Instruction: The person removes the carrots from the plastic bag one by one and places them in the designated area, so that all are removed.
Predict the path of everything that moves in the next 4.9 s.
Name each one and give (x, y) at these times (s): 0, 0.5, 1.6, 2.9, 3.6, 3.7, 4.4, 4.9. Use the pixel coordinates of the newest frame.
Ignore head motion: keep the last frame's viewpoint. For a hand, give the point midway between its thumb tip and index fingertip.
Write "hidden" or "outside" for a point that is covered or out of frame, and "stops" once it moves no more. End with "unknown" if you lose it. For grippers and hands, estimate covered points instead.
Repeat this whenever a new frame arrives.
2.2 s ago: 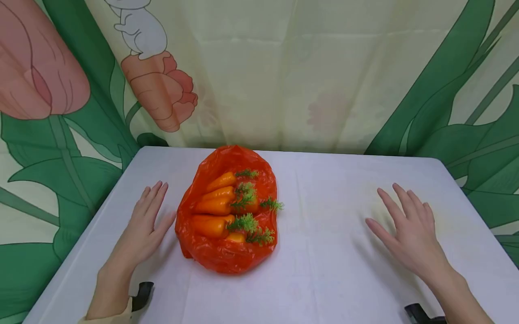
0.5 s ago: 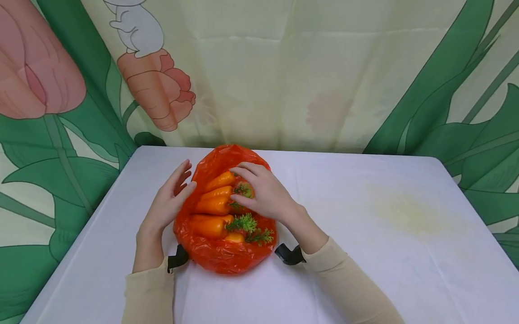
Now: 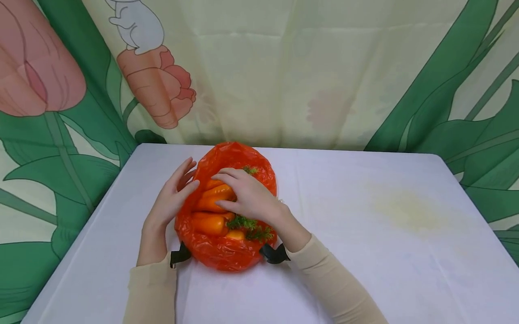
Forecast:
orange carrot with green top: (211, 204) (211, 204) (213, 202) (229, 193) (266, 177) (270, 174) (303, 171) (303, 172)
left hand: (198, 169) (202, 170) (203, 177) (201, 176) (200, 181) stops
right hand: (215, 193) (215, 202) (222, 202) (243, 192) (281, 180) (287, 177) (317, 172) (317, 170)

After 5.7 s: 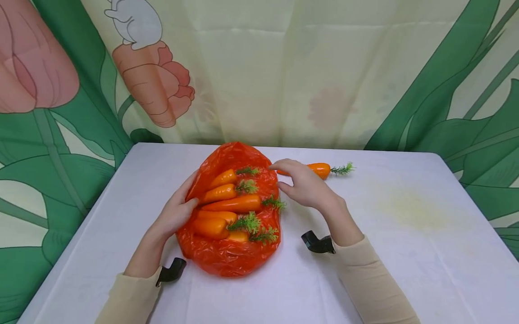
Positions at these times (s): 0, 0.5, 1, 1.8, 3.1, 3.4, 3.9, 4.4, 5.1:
orange carrot with green top: (235, 203) (235, 203) (235, 203) (235, 204) (247, 196) (260, 187) (288, 176) (307, 176) (310, 184)
right hand: (276, 177) (256, 191) (250, 198) (249, 204) (260, 196) (274, 187) (301, 177) (322, 177) (324, 185)

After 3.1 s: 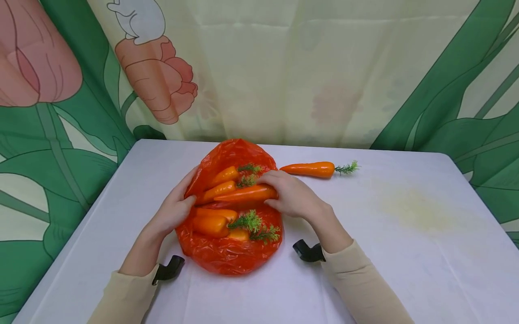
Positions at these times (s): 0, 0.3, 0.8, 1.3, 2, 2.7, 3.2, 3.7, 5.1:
orange carrot with green top: (249, 193) (262, 185) (290, 174) (310, 175) (313, 183) stops
right hand: (262, 194) (276, 185) (305, 176) (326, 176) (328, 184) (330, 180) (322, 173) (278, 179) (210, 230)

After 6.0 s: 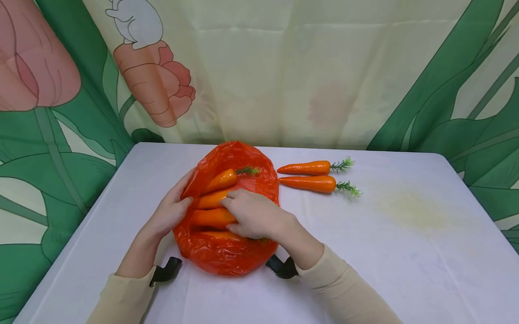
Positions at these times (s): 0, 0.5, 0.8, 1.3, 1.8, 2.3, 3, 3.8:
orange carrot with green top: (213, 218) (240, 208) (256, 204) (273, 197) (292, 193) (306, 191) (311, 197) (310, 198)
right hand: (225, 220) (257, 208) (271, 204) (289, 199) (307, 195) (321, 193) (326, 197) (326, 199)

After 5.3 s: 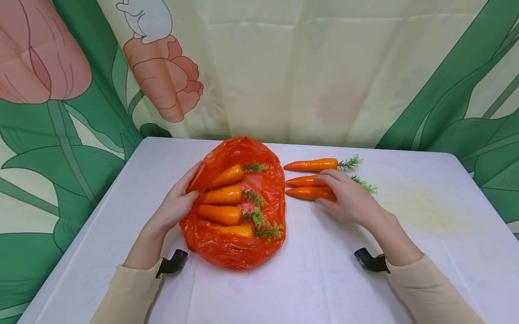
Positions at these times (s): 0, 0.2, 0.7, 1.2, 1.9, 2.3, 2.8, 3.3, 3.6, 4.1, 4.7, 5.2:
yellow-orange carrot with green top: (233, 230) (233, 230) (233, 230) (233, 230) (233, 230) (231, 232) (230, 233) (232, 229) (232, 225) (237, 219) (252, 205) (265, 198)
right hand: (320, 191) (309, 191) (277, 193) (247, 208) (233, 230) (232, 234) (236, 238) (240, 235) (244, 229) (251, 220) (267, 207) (280, 200)

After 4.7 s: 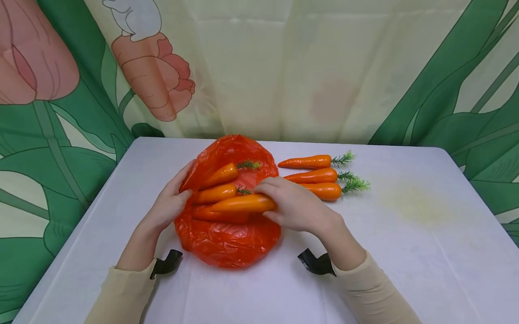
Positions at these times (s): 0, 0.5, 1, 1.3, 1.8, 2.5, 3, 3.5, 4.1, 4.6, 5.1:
yellow-orange carrot with green top: (247, 203) (259, 196) (282, 191) (295, 193) (309, 197) (315, 208) stops
right hand: (261, 205) (274, 197) (293, 193) (310, 194) (323, 199) (328, 210) (330, 212) (331, 210) (330, 208) (325, 208) (316, 203)

